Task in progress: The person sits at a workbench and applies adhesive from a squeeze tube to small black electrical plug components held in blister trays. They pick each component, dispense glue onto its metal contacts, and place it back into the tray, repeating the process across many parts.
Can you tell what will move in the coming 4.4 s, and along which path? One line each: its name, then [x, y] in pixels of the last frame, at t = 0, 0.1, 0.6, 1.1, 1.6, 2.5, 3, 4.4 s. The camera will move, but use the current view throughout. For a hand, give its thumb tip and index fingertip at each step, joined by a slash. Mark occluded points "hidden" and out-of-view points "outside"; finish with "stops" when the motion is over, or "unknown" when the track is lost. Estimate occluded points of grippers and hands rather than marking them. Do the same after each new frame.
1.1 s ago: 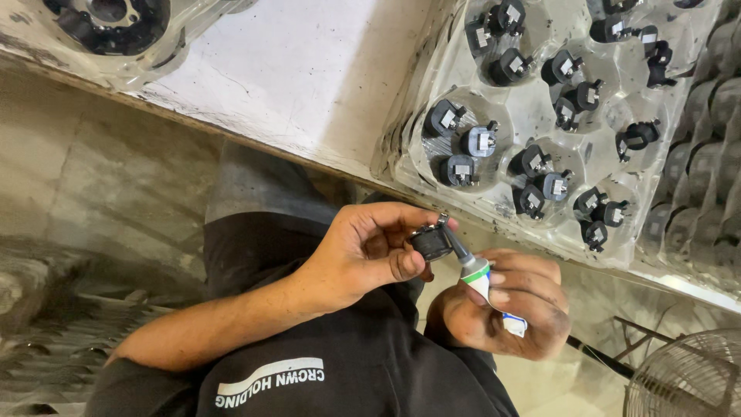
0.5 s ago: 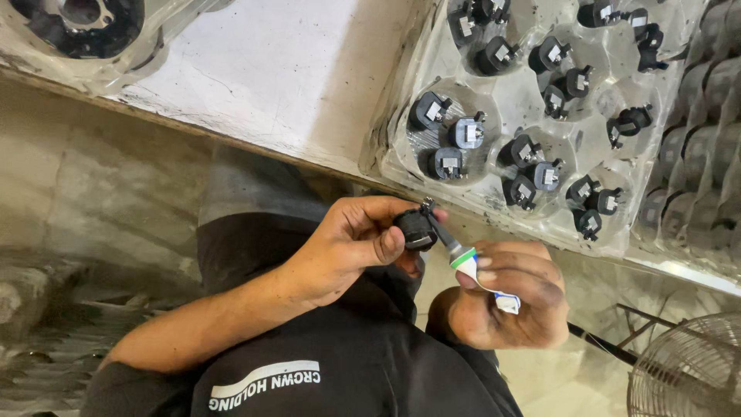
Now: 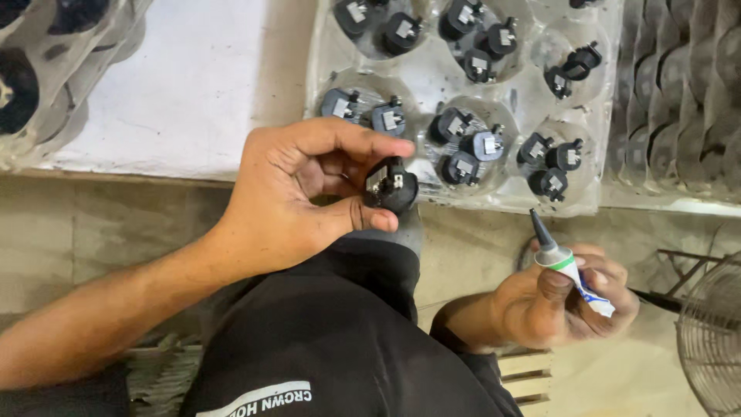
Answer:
white glue tube with grey nozzle: [565, 268] [573, 266] [607, 298] [589, 265] [580, 271] [547, 277] [475, 295] [495, 289]
small black plug component: [390, 186] [428, 158] [553, 42] hidden hidden [550, 39] stops
small black plug component: [582, 60] [582, 60] [582, 60] [582, 60] [561, 96] [506, 189] [427, 246] [398, 234]
left hand: [395, 206]/[399, 148] [418, 185]/[435, 128] [539, 70]/[518, 50] [546, 87]/[529, 65] [563, 98]/[543, 76] [489, 215]/[504, 164] [420, 274]/[431, 218] [405, 257]/[399, 213]
right hand: [562, 275]/[602, 280] [572, 282]/[605, 282] [621, 324]/[636, 312] [600, 285]/[624, 288] [578, 278]/[598, 285] [533, 282]/[554, 299] [474, 303]/[506, 326] [498, 297]/[532, 310]

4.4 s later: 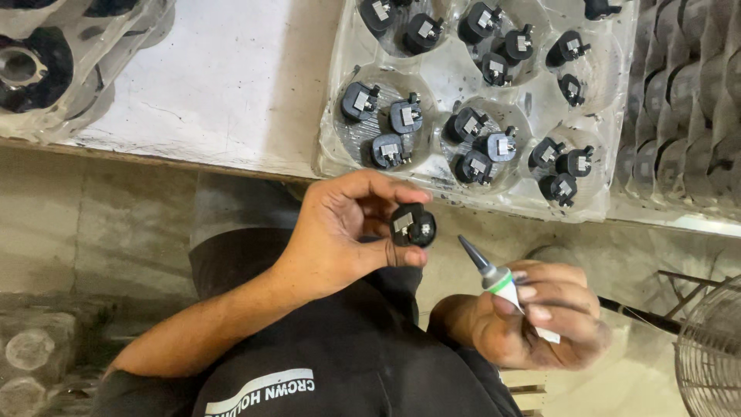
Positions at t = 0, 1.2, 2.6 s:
white glue tube with grey nozzle: [504, 287] [460, 284] [500, 364]
small black plug component: [412, 226] [416, 223] [415, 208]
left hand: [416, 251]/[412, 207] [402, 236]/[408, 201] [413, 223]/[422, 175]
right hand: [506, 294]/[539, 309] [455, 281]/[480, 293] [501, 378]/[529, 378]

